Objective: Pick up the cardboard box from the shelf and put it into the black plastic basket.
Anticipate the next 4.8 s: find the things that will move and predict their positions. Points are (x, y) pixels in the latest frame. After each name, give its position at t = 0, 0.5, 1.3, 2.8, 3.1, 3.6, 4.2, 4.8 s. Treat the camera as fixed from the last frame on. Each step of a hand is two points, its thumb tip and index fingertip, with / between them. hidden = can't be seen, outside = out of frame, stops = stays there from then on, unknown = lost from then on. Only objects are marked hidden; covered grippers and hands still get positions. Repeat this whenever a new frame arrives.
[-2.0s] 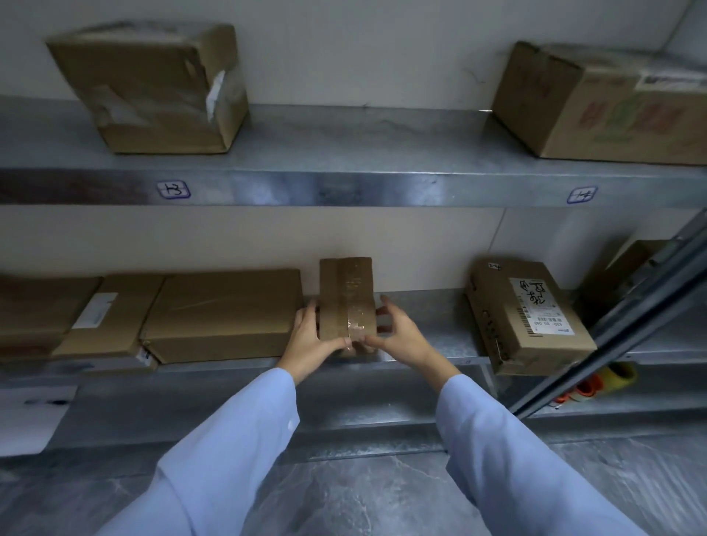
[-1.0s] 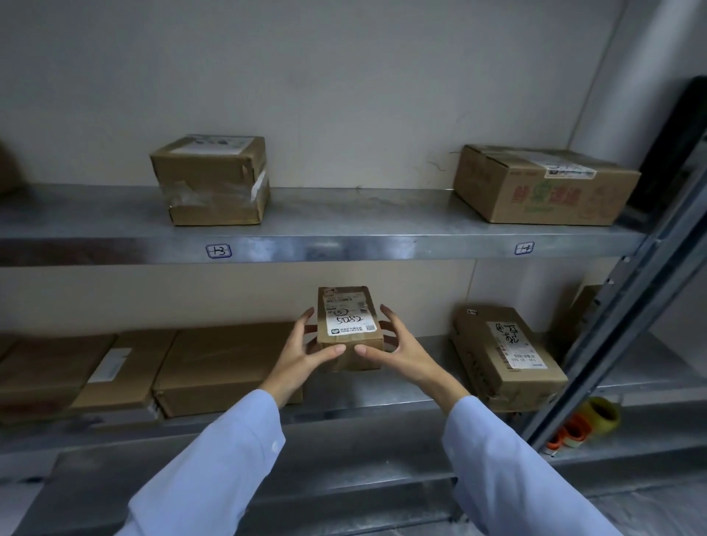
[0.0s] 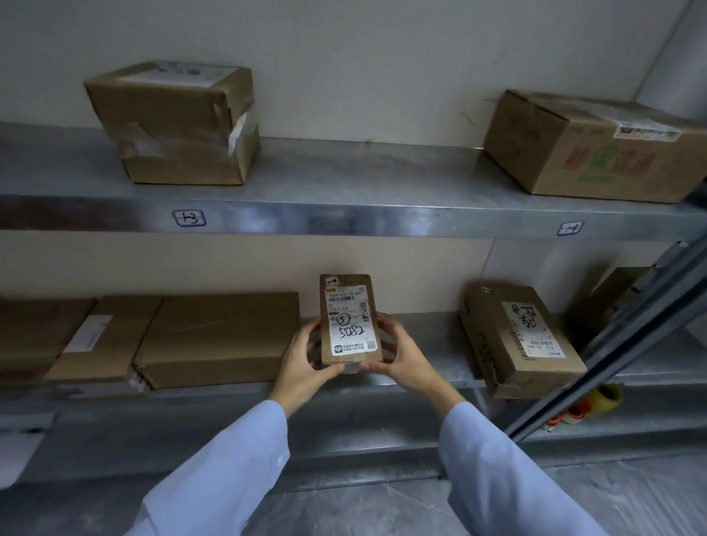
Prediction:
small cardboard box labeled 5082: (349, 319) (345, 341) (340, 352) stops
large cardboard box labeled 7786 with blue note: (219, 338) (219, 338) (219, 338) (245, 330) (240, 315) (233, 300) (225, 296) (225, 289)
left hand: (344, 368)/(326, 319) (339, 383)/(323, 343) (275, 358)/(250, 326) (182, 359)/(161, 315) (167, 342)/(145, 302) (153, 349)/(115, 288) (143, 342)/(116, 299) (141, 344)/(105, 292)
right hand: (359, 368)/(374, 317) (357, 380)/(363, 339) (313, 354)/(327, 307) (274, 358)/(305, 310) (274, 337)/(306, 296) (274, 339)/(305, 276) (263, 327)/(299, 287) (258, 336)/(294, 279)

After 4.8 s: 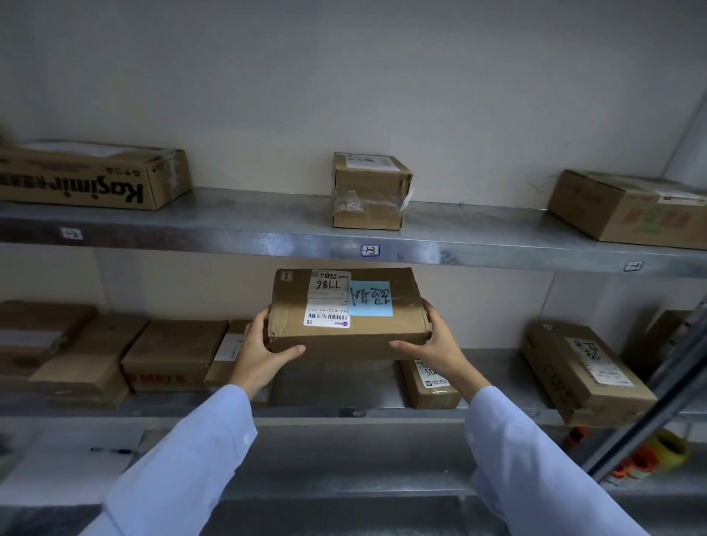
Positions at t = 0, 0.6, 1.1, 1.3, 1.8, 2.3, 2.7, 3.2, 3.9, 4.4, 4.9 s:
large cardboard box labeled 7786 with blue note: (348, 312) (325, 318) (324, 327) (326, 333) (335, 343) (332, 352) (331, 342) (309, 350) (292, 352) (302, 366) (303, 370)
left hand: (304, 346)/(275, 306) (279, 341)/(254, 305) (275, 352)/(254, 316) (277, 357)/(255, 315) (289, 356)/(258, 317) (294, 373)/(263, 322) (307, 410)/(286, 346) (288, 416)/(263, 350) (254, 426)/(246, 351) (238, 427)/(250, 363) (230, 416)/(240, 366)
right hand: (390, 344)/(410, 303) (395, 353)/(400, 313) (397, 350)/(404, 311) (391, 366)/(407, 304) (401, 377)/(406, 329) (385, 403)/(387, 345) (363, 400)/(374, 338) (352, 402)/(354, 353) (338, 412)/(341, 353) (342, 409)/(364, 330) (352, 389)/(390, 317)

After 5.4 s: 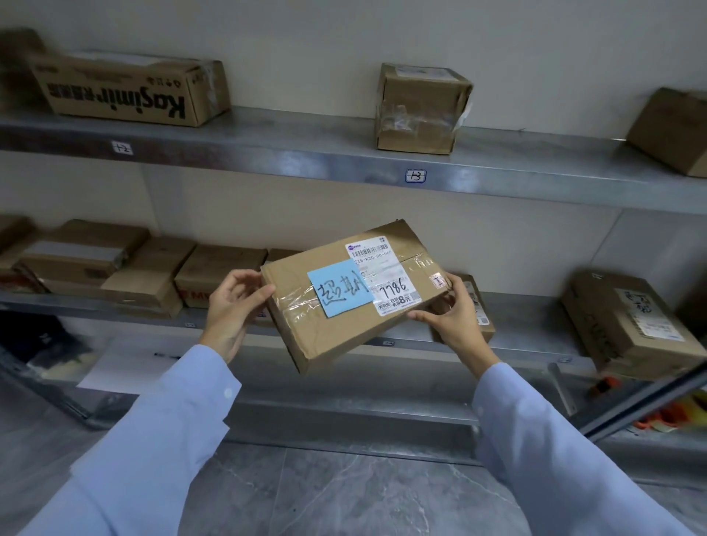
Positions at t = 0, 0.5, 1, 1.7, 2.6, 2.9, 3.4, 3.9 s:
large cardboard box labeled 7786 with blue note: (353, 293) (374, 283) (386, 287) (538, 408) hidden hidden hidden hidden
left hand: (276, 289)/(262, 278) (312, 301)/(287, 256) (332, 313)/(309, 266) (462, 409)/(450, 336) unknown
right hand: (407, 319)/(431, 279) (419, 322)/(451, 279) (432, 325)/(456, 276) (611, 485)/(661, 469) unknown

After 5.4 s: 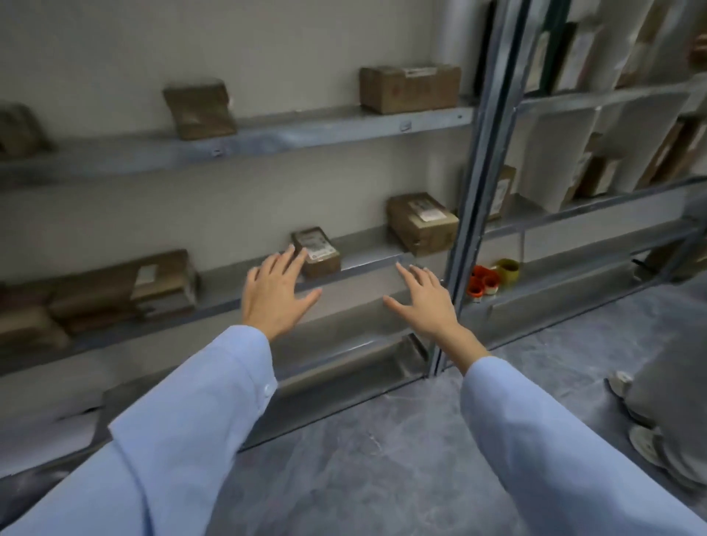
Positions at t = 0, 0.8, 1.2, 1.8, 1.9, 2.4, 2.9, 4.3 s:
small cardboard box with purple and white end label: (165, 283) (165, 283) (165, 283) (165, 283) (163, 279) (173, 278) (178, 278) (166, 239)
left hand: (319, 285)/(303, 246) (75, 239)/(33, 205) (113, 253)/(83, 232) (145, 291)/(130, 270) (147, 290)/(132, 267) (160, 287)/(146, 267) (162, 290)/(147, 264) (141, 249)/(130, 232)
right hand: (384, 295)/(400, 260) (167, 230)/(176, 196) (166, 242)/(173, 215) (166, 286)/(182, 259) (165, 290)/(183, 262) (173, 290)/(188, 263) (178, 291)/(190, 262) (155, 248)/(180, 231)

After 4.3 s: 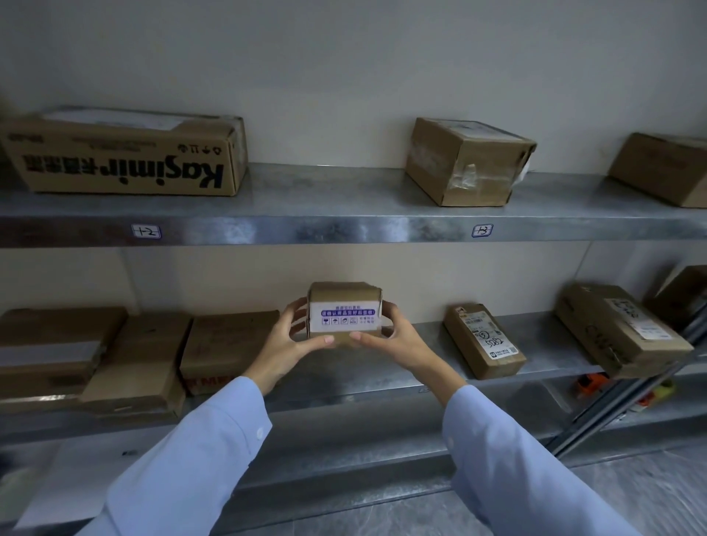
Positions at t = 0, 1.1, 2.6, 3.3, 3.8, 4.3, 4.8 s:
small cardboard box with purple and white end label: (345, 311) (339, 304) (334, 347) (340, 354) stops
cardboard box with red print and blue note: (226, 350) (226, 350) (226, 350) (226, 350) (246, 346) (243, 323) (237, 303)
left hand: (337, 336)/(312, 299) (333, 351)/(307, 293) (265, 362)/(238, 330) (217, 385)/(201, 350) (221, 366)/(200, 330) (215, 349)/(191, 308) (206, 341)/(172, 285)
right hand: (350, 336)/(367, 306) (351, 353)/(368, 293) (315, 346)/(322, 311) (262, 366)/(278, 323) (264, 362)/(282, 324) (266, 347)/(284, 302) (266, 332)/(288, 277)

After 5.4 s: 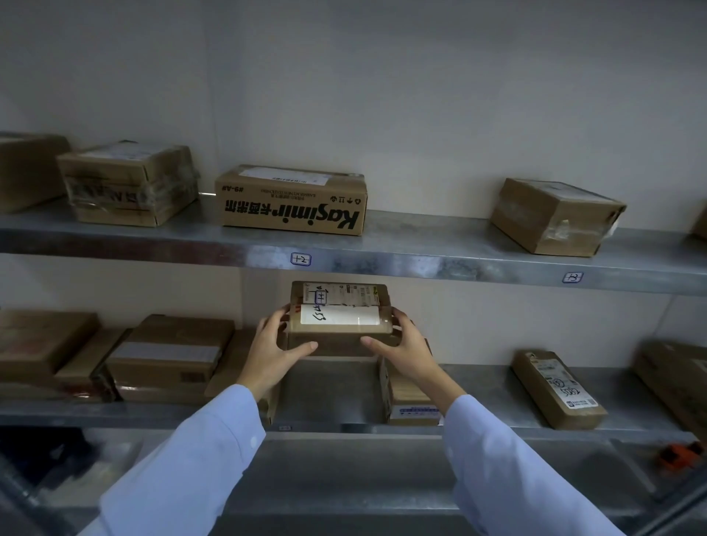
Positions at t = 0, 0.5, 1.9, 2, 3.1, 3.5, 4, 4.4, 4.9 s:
cardboard box with red print and blue note: (339, 317) (337, 323) (331, 339) (332, 337) (336, 325) (338, 322) (449, 342) (685, 511) hidden
left hand: (315, 342)/(292, 305) (317, 347)/(289, 308) (300, 356)/(284, 311) (302, 355)/(282, 311) (325, 384)/(299, 311) (328, 369)/(301, 305) (428, 390)/(419, 326) outside/(622, 455) unknown
right hand: (362, 338)/(384, 309) (360, 349)/(389, 307) (362, 381)/(382, 312) (361, 376)/(380, 315) (348, 372)/(370, 320) (349, 369)/(372, 311) (450, 396)/(483, 352) outside unknown

